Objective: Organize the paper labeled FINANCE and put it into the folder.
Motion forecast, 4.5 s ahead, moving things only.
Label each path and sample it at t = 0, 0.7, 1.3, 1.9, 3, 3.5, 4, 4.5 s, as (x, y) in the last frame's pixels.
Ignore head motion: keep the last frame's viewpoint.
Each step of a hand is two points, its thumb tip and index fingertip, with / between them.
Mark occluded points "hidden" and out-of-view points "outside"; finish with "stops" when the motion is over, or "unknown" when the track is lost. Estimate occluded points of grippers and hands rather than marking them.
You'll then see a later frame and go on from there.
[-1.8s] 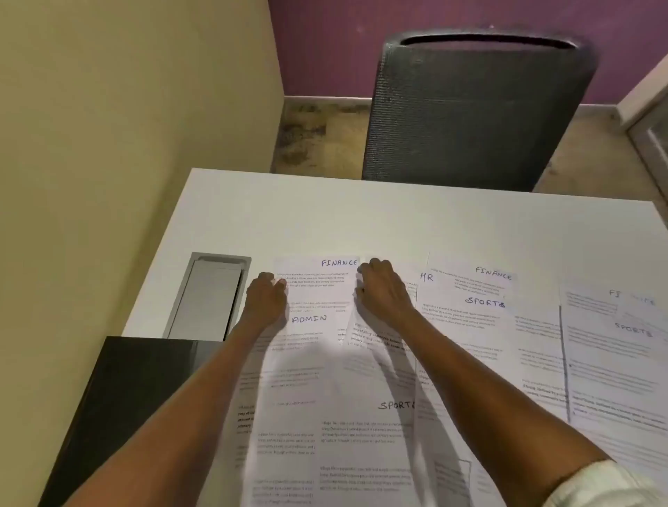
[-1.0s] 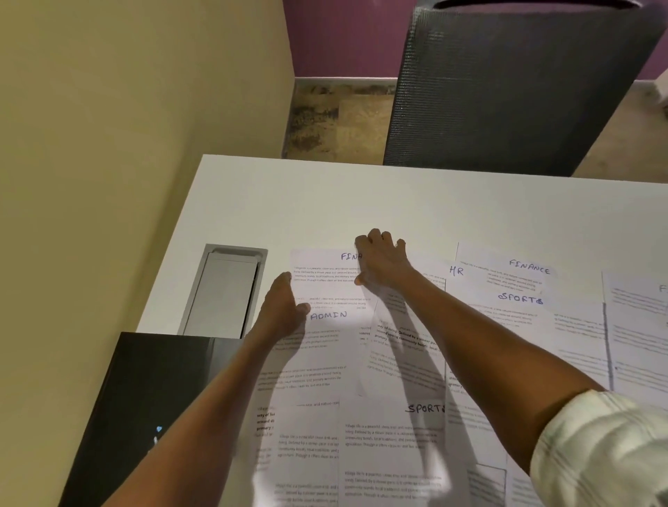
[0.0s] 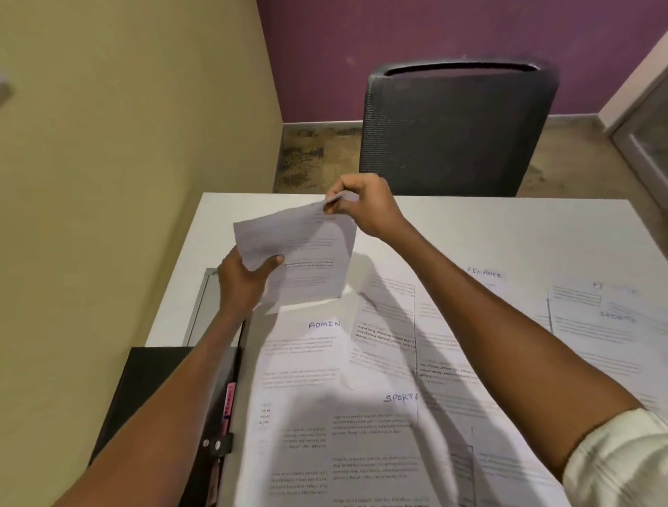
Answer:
white sheet labeled FINANCE: (300, 256) (382, 310) (432, 344) (403, 302) (387, 298) (374, 297) (351, 327) hidden
white sheet labeled FINANCE: (482, 280) (482, 280) (482, 280) (482, 280) (463, 272) (512, 230) (531, 321) (500, 432)
left hand: (280, 257)/(262, 245) (352, 299)/(349, 300) (406, 329)/(400, 316) (383, 292)/(379, 285) (368, 288)/(366, 283) (349, 287)/(346, 278) (340, 306)/(338, 291) (447, 428)/(466, 411)
right hand: (330, 209)/(330, 205) (424, 345)/(421, 334) (484, 381)/(482, 373) (513, 281)/(519, 277) (491, 267)/(493, 262) (555, 177)/(549, 182) (604, 170)/(608, 162) (515, 265)/(535, 222)

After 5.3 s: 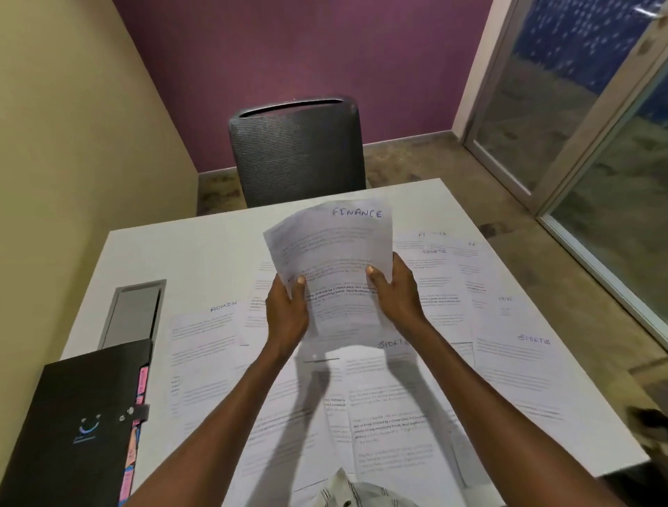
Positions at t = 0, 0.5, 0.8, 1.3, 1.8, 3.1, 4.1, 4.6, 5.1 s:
white sheet labeled FINANCE: (336, 277) (352, 316) (349, 291) (362, 275) (351, 270) (316, 259) (290, 266) hidden hidden
white sheet labeled FINANCE: (414, 239) (414, 239) (414, 239) (414, 239) (414, 239) (403, 227) (373, 238) (352, 318) (333, 323)
left hand: (301, 275)/(301, 272) (318, 337)/(318, 332) (319, 301)/(317, 296) (339, 270)/(340, 269) (330, 263)/(329, 268) (298, 253)/(301, 252) (284, 253)/(289, 245) (306, 325)/(317, 316) (302, 331)/(307, 326)
right hand: (372, 267)/(374, 255) (387, 331)/(390, 318) (389, 299)/(389, 297) (391, 284)/(393, 285) (392, 274)/(389, 268) (401, 215)/(398, 217) (357, 151)/(354, 160) (300, 226)/(289, 182) (351, 300)/(361, 285)

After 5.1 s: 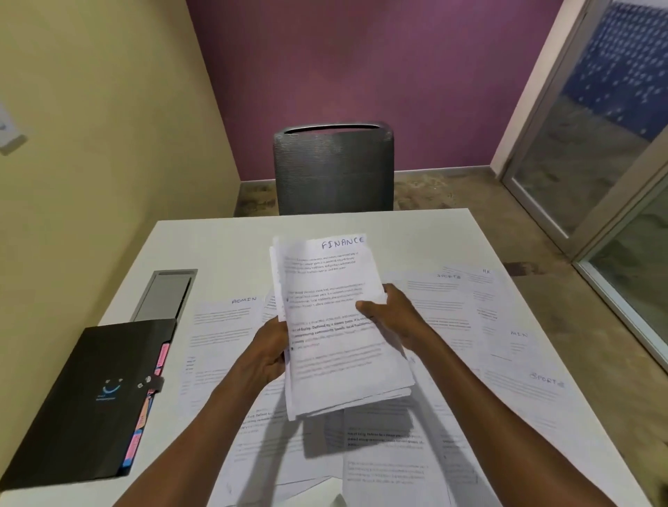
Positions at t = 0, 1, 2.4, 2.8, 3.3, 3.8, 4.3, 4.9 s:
white sheet labeled FINANCE: (339, 324) (356, 336) (192, 340) (153, 359) (164, 353) (175, 347) (191, 341) (186, 336)
white sheet labeled FINANCE: hidden hidden (319, 426) (326, 427) (313, 428) (299, 429) (256, 450) (259, 392)
left hand: (310, 326)/(315, 323) (318, 354)/(324, 361) (171, 349)/(175, 336) (132, 369)/(135, 355) unknown
right hand: (359, 306)/(371, 294) (382, 355)/(388, 345) (304, 485)/(306, 488) (282, 488)/(300, 478) unknown

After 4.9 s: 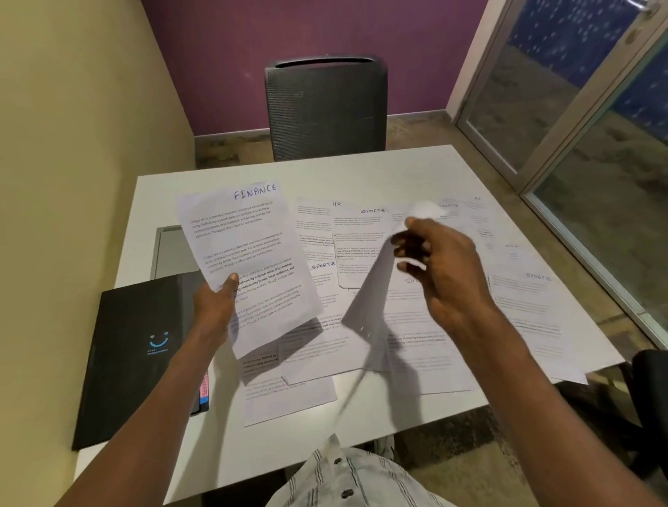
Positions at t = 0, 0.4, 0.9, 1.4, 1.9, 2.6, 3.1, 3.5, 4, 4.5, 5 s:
white sheet labeled FINANCE: (254, 270) (258, 269) (290, 272) (310, 268) (318, 271) (317, 270) (297, 259) (306, 247) hidden hidden hidden
white sheet labeled FINANCE: (378, 287) (392, 243) (398, 305) (398, 305) (393, 304) (398, 302) (398, 264) (371, 260) (379, 271) (362, 249) (355, 291)
left hand: (236, 277)/(233, 268) (242, 277)/(238, 268) (275, 276)/(269, 268) (296, 272)/(288, 267) (304, 274)/(299, 269) (302, 274)/(297, 270) (281, 260)/(272, 258) (331, 267)/(327, 265) (345, 257)/(361, 274) (339, 263)/(335, 258) (332, 310)/(318, 300)
right hand: (406, 222)/(400, 230) (441, 272)/(436, 276) (433, 344)/(428, 359) (422, 319)/(444, 316) (420, 322)/(441, 315) (433, 312)/(437, 312) (431, 283)/(430, 278) (415, 271)/(414, 267) (406, 276)/(404, 258) (399, 265)/(402, 249) (390, 297)/(388, 283)

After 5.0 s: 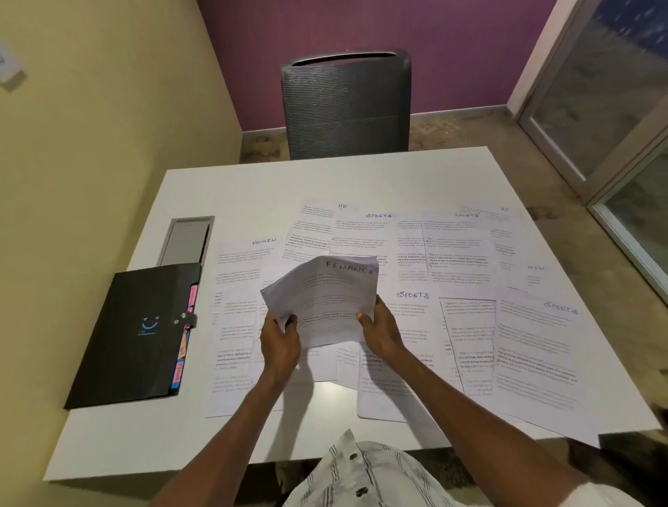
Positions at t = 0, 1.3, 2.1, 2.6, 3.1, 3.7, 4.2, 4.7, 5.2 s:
white sheet labeled FINANCE: (326, 301) (331, 298) (335, 304) (341, 303) (336, 298) (340, 289) (326, 289) (314, 286) (328, 291)
white sheet labeled FINANCE: (444, 345) (444, 345) (444, 345) (445, 351) (446, 348) (461, 369) (451, 288) (415, 286) (413, 336)
left hand: (293, 319)/(283, 306) (303, 283)/(305, 281) (308, 292)/(312, 288) (314, 290)/(320, 287) (308, 287)/(310, 285) (313, 279)/(317, 276) (299, 278)/(303, 275) (286, 276)/(288, 272) (300, 280)/(302, 279)
right hand: (359, 312)/(362, 296) (452, 399)/(478, 403) (447, 403)/(454, 372) (456, 391)/(446, 387) (454, 398)/(448, 395) (450, 349)/(458, 349) (474, 228)/(468, 223) (453, 306)/(445, 311) (412, 396)/(419, 366)

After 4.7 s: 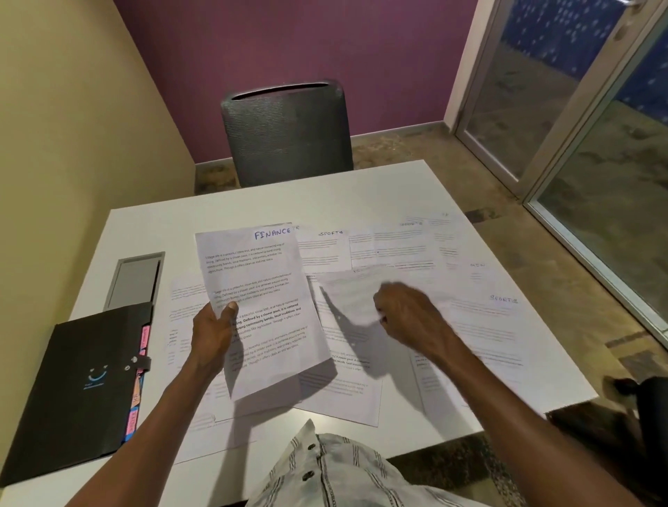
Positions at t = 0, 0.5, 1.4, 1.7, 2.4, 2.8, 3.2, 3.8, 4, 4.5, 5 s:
white sheet labeled FINANCE: (265, 309) (281, 312) (267, 329) (264, 328) (254, 293) hidden hidden hidden hidden hidden hidden
white sheet labeled FINANCE: (357, 296) (368, 345) (364, 344) (364, 296) (327, 307) (323, 315) (327, 282) (328, 304) (332, 287) (334, 307) (337, 306)
left hand: (235, 303)/(237, 299) (251, 305)/(254, 304) (237, 324)/(239, 324) (233, 324)/(236, 322) (278, 307)/(280, 311) (263, 293)/(286, 309) (282, 293)/(288, 290) (283, 320)/(290, 311) (301, 310)/(303, 303) (300, 318)/(292, 311) (300, 330)/(300, 325)
right hand: (396, 310)/(390, 316) (375, 405)/(381, 374) (395, 334)/(401, 336) (404, 303)/(408, 311) (358, 288)/(367, 286) (354, 302)/(357, 290) (366, 289)/(369, 274) (359, 307)/(363, 300) (361, 299)/(364, 296) (355, 313)/(367, 299) (357, 327)/(365, 314)

